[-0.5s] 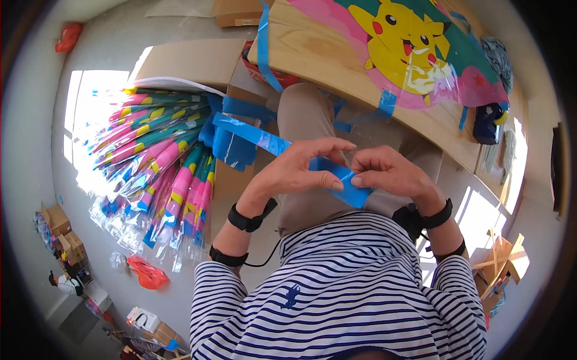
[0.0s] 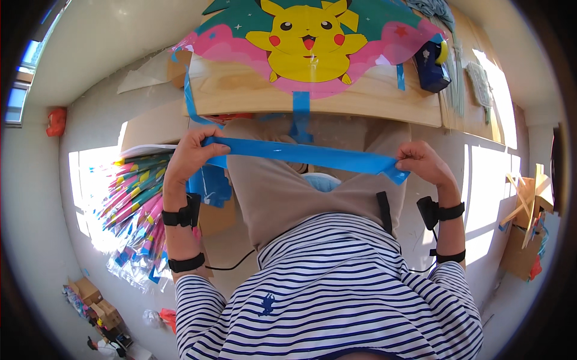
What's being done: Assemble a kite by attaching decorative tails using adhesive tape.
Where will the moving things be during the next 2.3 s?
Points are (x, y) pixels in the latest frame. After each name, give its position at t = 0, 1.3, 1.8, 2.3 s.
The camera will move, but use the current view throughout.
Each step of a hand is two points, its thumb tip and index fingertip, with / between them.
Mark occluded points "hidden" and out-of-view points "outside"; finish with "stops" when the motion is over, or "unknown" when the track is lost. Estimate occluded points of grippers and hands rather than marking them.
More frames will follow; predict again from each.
blue plastic ribbon strip: (308, 156) (319, 139) (336, 129) (332, 128)
left hand: (226, 150)/(221, 146) (305, 125)/(299, 114) (322, 126)/(316, 117) (333, 126)/(328, 111)
right hand: (399, 167)/(402, 164) (390, 88)/(381, 92) (356, 127)/(359, 128) (339, 134)/(343, 137)

